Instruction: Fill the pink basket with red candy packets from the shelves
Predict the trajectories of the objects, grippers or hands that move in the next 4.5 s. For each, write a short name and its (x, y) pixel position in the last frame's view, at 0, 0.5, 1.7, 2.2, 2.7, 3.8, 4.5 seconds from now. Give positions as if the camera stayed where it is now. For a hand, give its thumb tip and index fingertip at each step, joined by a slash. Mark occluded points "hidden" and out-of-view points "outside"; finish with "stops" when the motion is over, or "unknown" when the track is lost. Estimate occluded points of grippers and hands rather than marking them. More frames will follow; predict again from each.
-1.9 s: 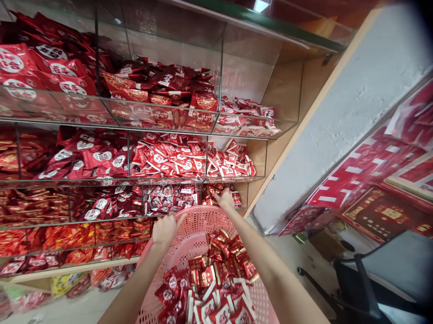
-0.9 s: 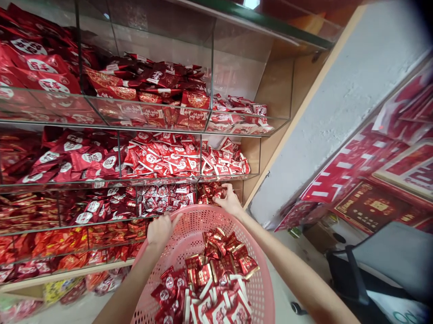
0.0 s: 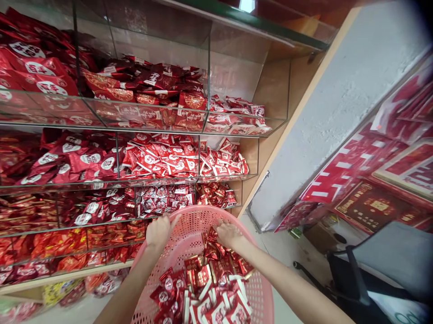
handful of red-gold candy packets: hidden hidden (226, 225) (224, 231) (221, 235) hidden hidden
right hand: (219, 237)/(215, 230) (205, 194)/(208, 199) (225, 216)/(226, 220) (224, 225)/(221, 228) (221, 238)/(221, 232) (208, 203)/(212, 203) (207, 204)/(212, 203)

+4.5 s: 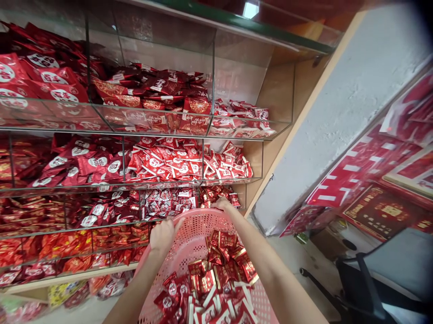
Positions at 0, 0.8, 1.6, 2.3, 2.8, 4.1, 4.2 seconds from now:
handful of red-gold candy packets: hidden (230, 206) (234, 237) (220, 244) hidden hidden hidden
right hand: (211, 207)/(215, 206) (228, 203)/(230, 204) (241, 228)/(232, 230) (218, 254)/(214, 236) (226, 265)/(219, 251) (215, 197)/(219, 201) (221, 195)/(224, 199)

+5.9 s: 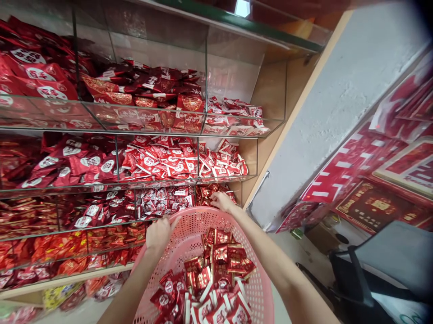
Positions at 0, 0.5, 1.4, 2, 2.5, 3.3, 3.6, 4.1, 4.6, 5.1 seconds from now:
pink plastic basket: (202, 271) (200, 267) (202, 266) (202, 266) (201, 268) (201, 270) (201, 269) (200, 262) (201, 263) (201, 271)
handful of red-gold candy packets: hidden hidden hidden (215, 200) (221, 200) (235, 238) hidden hidden hidden hidden
handful of red-gold candy packets: hidden hidden hidden hidden hidden hidden hidden hidden (216, 196) (234, 227)
right hand: (212, 204)/(211, 200) (208, 207)/(207, 203) (209, 208)/(211, 206) (213, 195)/(218, 202) (221, 198)/(223, 199) (235, 236)/(234, 237) (225, 219)/(222, 219) (205, 200)/(201, 189) (215, 187)/(213, 187) (237, 221)/(230, 218)

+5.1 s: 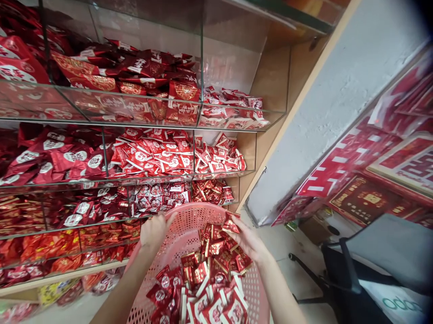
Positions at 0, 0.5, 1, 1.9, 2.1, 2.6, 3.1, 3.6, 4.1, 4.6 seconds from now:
pink plastic basket: (197, 268) (196, 271) (196, 271) (197, 262) (197, 259) (197, 262) (196, 271) (197, 278) stops
handful of red-gold candy packets: (231, 224) (244, 245) (240, 248) hidden hidden hidden hidden hidden hidden hidden
red-gold candy packet: hidden hidden hidden hidden hidden (226, 187) (235, 222) hidden hidden hidden
right hand: (234, 218)/(227, 215) (243, 248)/(243, 236) (243, 251)/(241, 237) (222, 192)/(218, 187) (221, 190)/(218, 189) (228, 183)/(226, 185) (248, 216)/(246, 220) (205, 247)/(205, 252) (199, 263)/(196, 266) (196, 263)/(193, 270)

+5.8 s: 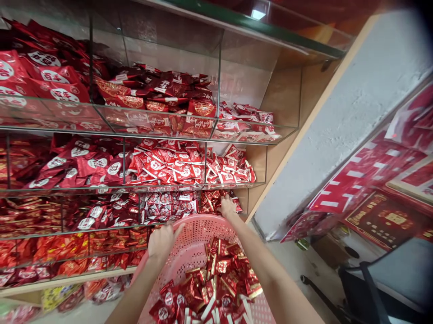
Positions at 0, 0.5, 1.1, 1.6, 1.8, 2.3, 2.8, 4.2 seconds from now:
pink plastic basket: (204, 274) (205, 274) (205, 285) (206, 291) (206, 293) (205, 293) (206, 294) (204, 273)
handful of red-gold candy packets: hidden (225, 201) (234, 233) (227, 249) hidden hidden hidden hidden
right hand: (220, 208)/(220, 200) (224, 199)/(225, 195) (235, 225)/(229, 225) (228, 247)/(224, 237) (212, 273)/(208, 261) (202, 299)/(198, 287) (201, 303)/(196, 294) (220, 195)/(219, 195)

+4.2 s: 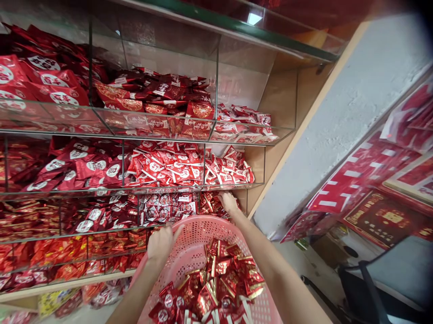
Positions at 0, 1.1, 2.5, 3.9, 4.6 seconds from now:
pink plastic basket: (204, 274) (203, 290) (205, 290) (205, 287) (204, 293)
handful of red-gold candy packets: (222, 202) (250, 247) hidden hidden hidden
handful of red-gold candy packets: hidden hidden hidden (218, 205) (233, 256)
right hand: (219, 196)/(218, 196) (257, 256)/(256, 259) (221, 298)/(218, 302) (225, 203)/(228, 205) (235, 255)/(236, 255)

